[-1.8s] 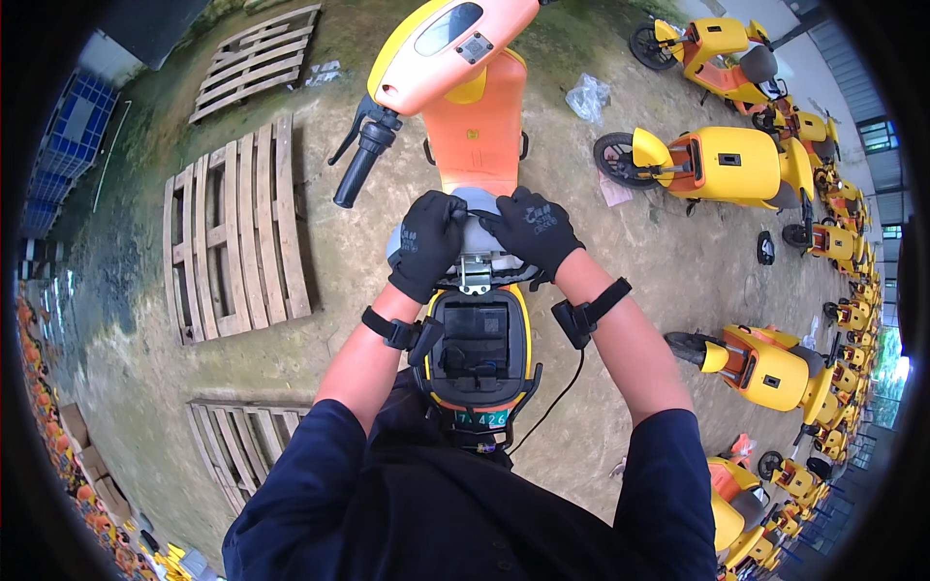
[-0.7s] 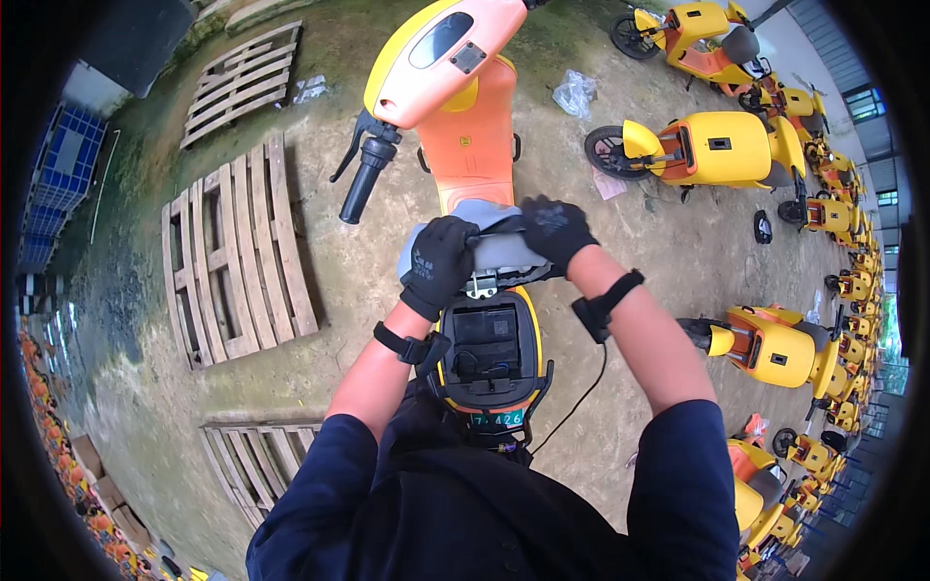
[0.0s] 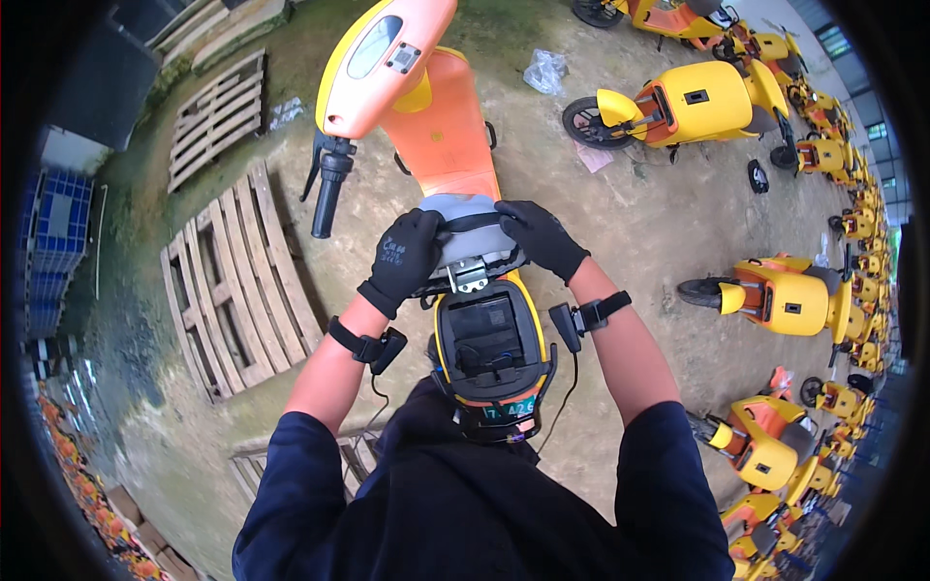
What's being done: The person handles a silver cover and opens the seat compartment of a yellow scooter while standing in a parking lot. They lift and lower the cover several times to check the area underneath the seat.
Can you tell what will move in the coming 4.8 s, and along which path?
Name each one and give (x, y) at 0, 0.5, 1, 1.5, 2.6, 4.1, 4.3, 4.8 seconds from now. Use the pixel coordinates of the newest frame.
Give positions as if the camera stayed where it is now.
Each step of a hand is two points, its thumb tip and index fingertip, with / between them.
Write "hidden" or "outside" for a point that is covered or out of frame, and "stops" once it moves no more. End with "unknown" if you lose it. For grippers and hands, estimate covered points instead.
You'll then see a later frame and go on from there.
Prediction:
scooter seat with silver-grey cover: (468, 231) (469, 233) (466, 228) (468, 234) (467, 236) (491, 341) (496, 348) (489, 344)
left hand: (442, 236)/(446, 218) (449, 234)/(456, 219) (439, 215)/(444, 206) (460, 230)/(454, 209) (474, 220)/(472, 216) (453, 302)/(424, 294) (471, 321)/(433, 303) (433, 336)/(426, 323)
right hand: (506, 223)/(503, 208) (511, 223)/(503, 213) (499, 222)/(498, 213) (507, 223)/(502, 222) (488, 209)/(494, 209) (561, 365)/(551, 366) (552, 380)/(553, 374) (564, 372)/(561, 362)

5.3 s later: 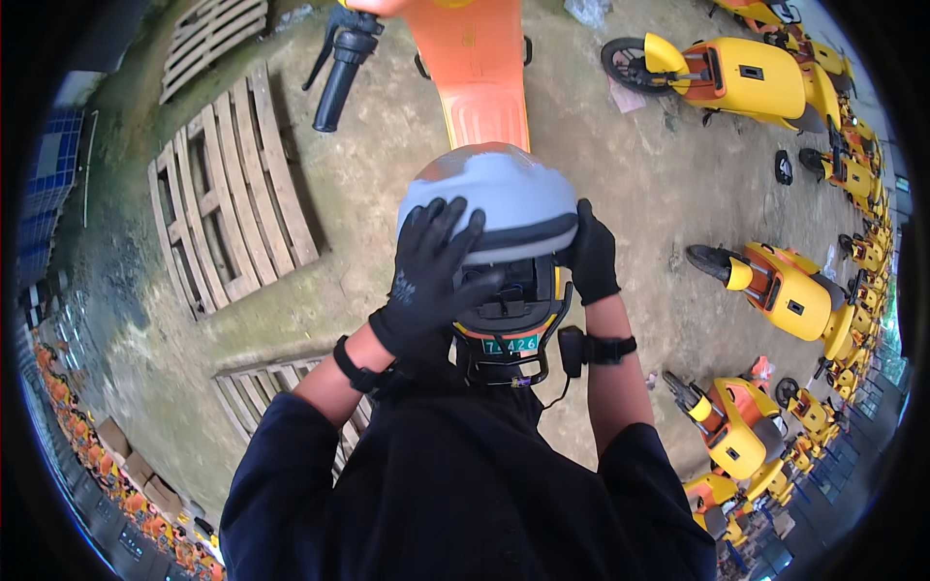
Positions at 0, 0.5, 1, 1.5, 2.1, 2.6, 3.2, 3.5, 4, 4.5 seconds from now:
scooter seat with silver-grey cover: (490, 203) (499, 141) (468, 137) (486, 136) (496, 160) (485, 156) (478, 132) (481, 133) (494, 135) (493, 143)
left hand: (480, 260)/(474, 210) (466, 159)/(463, 128) (456, 123)/(453, 122) (464, 122)/(459, 125) (475, 153)/(474, 149) (462, 193)/(453, 147) (440, 123)/(432, 137) (436, 130)/(428, 150) (445, 121)/(432, 145) (441, 136)/(425, 152)
right hand: (564, 222)/(567, 221) (557, 194)/(563, 182) (477, 134)/(485, 112) (499, 113)/(498, 103) (531, 155)/(533, 154) (528, 180)/(543, 177) (513, 135)/(531, 135) (515, 141)/(533, 133) (554, 143)/(562, 147) (555, 169)/(580, 136)

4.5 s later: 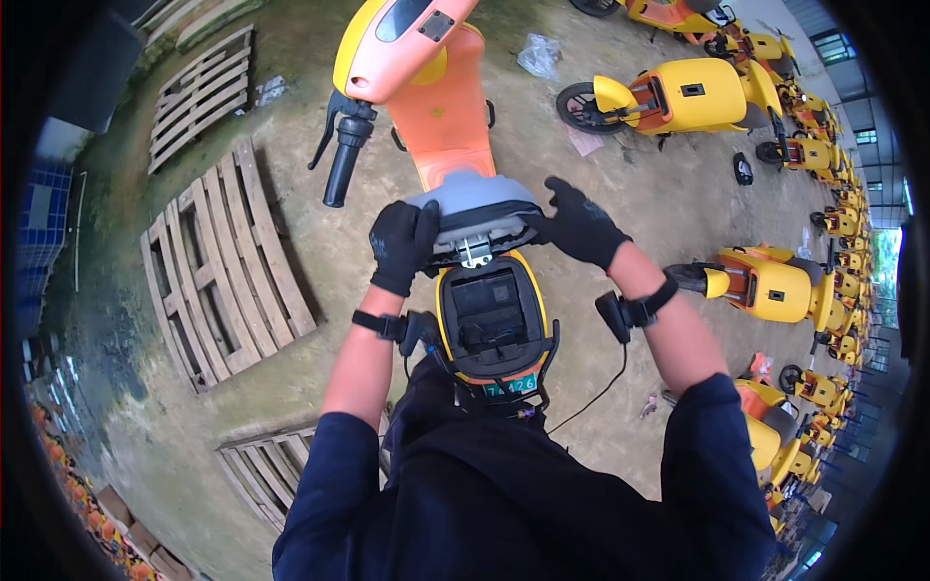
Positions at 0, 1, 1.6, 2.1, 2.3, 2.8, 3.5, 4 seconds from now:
scooter seat with silver-grey cover: (474, 205) (446, 210) (468, 251) (482, 309) (490, 309) (492, 320) stops
left hand: (429, 204)/(416, 219) (408, 256)/(394, 268) (415, 310)/(399, 312) (441, 319)/(428, 319) (529, 319)/(540, 313) (519, 343)/(534, 356) (529, 352)/(537, 356) (526, 316)/(537, 339)
right hand: (529, 220)/(546, 187) (487, 221)/(499, 171) (515, 271)/(539, 238) (528, 352)/(528, 340) (518, 365)/(528, 358) (474, 365)/(483, 373) (462, 377)/(462, 378) (442, 348)/(441, 353)

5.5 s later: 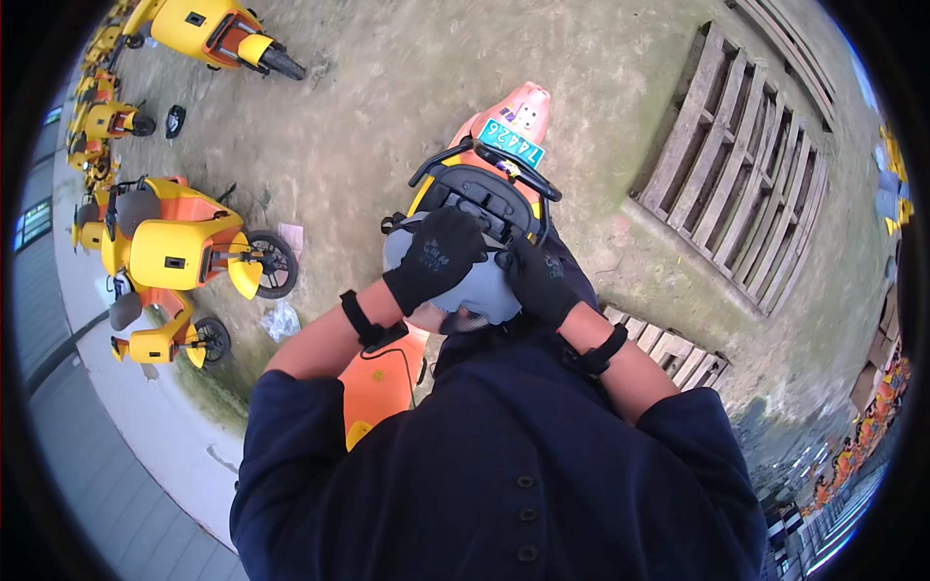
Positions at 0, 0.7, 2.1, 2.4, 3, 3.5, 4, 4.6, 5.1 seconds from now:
scooter seat with silver-grey cover: (468, 283) (466, 277) (463, 271) (467, 274) (452, 274) (442, 271) (457, 267) (460, 254) (473, 244)
left hand: (481, 253)/(477, 237) (464, 267)/(461, 240) (476, 240)/(468, 218) (477, 234)/(475, 210) (458, 234)/(462, 207) (433, 226)/(441, 198) (449, 186)/(453, 175) (365, 272)/(379, 264) (424, 283)/(409, 292)
right hand: (508, 258)/(512, 256) (509, 248)/(511, 242) (501, 231)/(500, 231) (504, 227)/(501, 228) (480, 241)/(481, 225) (462, 227)/(471, 218) (473, 203)/(477, 207) (496, 174)/(510, 185) (518, 151)/(520, 165)

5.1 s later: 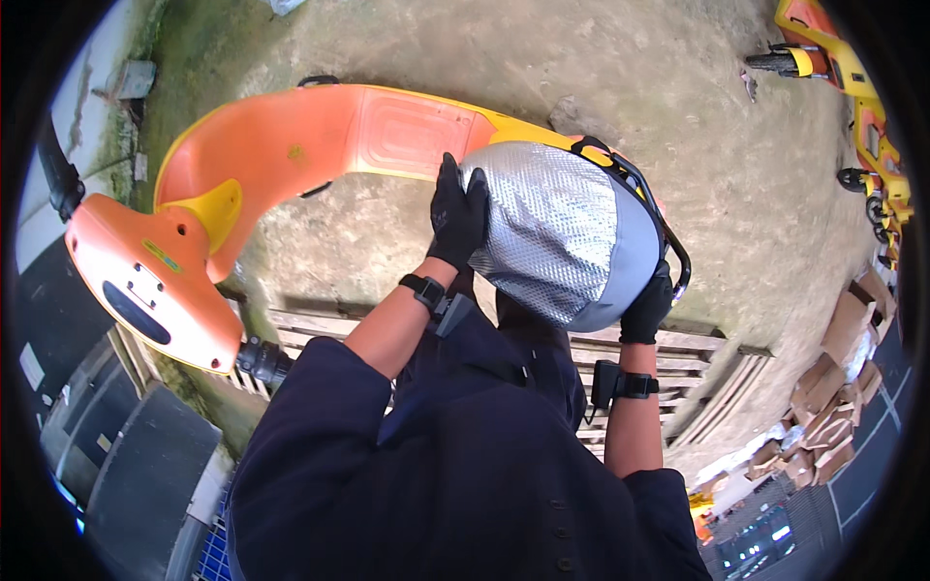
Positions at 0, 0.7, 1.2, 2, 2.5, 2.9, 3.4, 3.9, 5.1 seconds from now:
scooter seat with silver-grey cover: (555, 232) (555, 243) (552, 237) (555, 247) (551, 251) (547, 242) (559, 241) (545, 239) (545, 249)
left hand: (482, 181)/(451, 158) (584, 181)/(595, 162) (572, 187)/(592, 182) (587, 208)/(611, 194) (602, 199)/(628, 190) (579, 193)/(589, 192) (597, 184)/(615, 179) (568, 191)/(589, 186) (578, 187)/(577, 178)
right hand: (660, 262)/(641, 260) (640, 278)/(626, 286) (617, 283)/(631, 295) (614, 278)/(624, 275) (631, 267)/(622, 265) (620, 271)/(634, 277) (618, 209)/(624, 205) (613, 214)/(625, 213) (593, 190)/(596, 206)

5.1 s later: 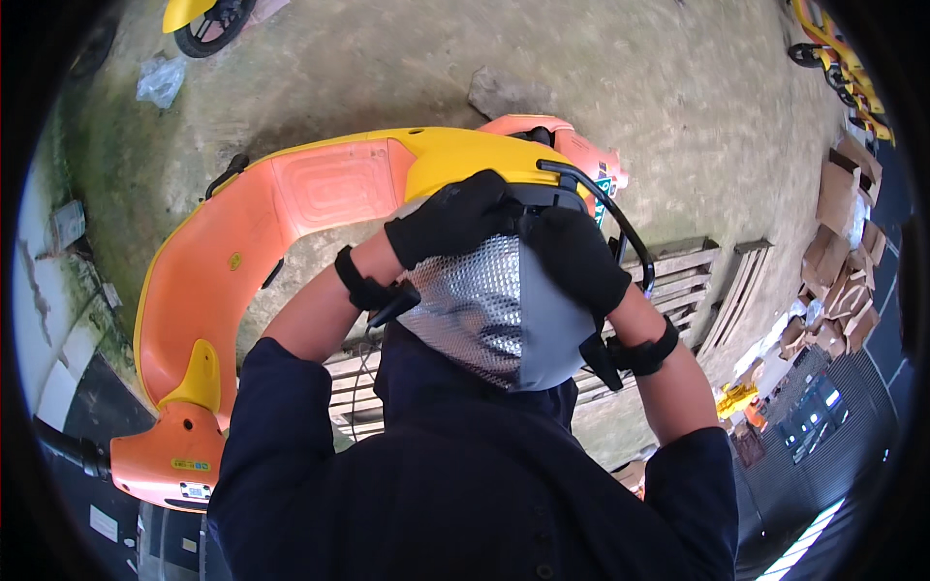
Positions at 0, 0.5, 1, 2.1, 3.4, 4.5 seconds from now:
scooter seat with silver-grey cover: (494, 302) (497, 293) (501, 290) (433, 307) (381, 386) (360, 340)
left hand: (510, 219)/(507, 206) (527, 217)/(530, 201) (497, 192)/(504, 167) (432, 298)/(443, 283) (455, 361)/(446, 346) (353, 275)/(346, 279)
right hand: (525, 228)/(534, 236) (547, 226)/(536, 219) (572, 311)/(581, 253) (410, 354)/(372, 328) (313, 413)/(292, 388) (353, 210)/(372, 213)

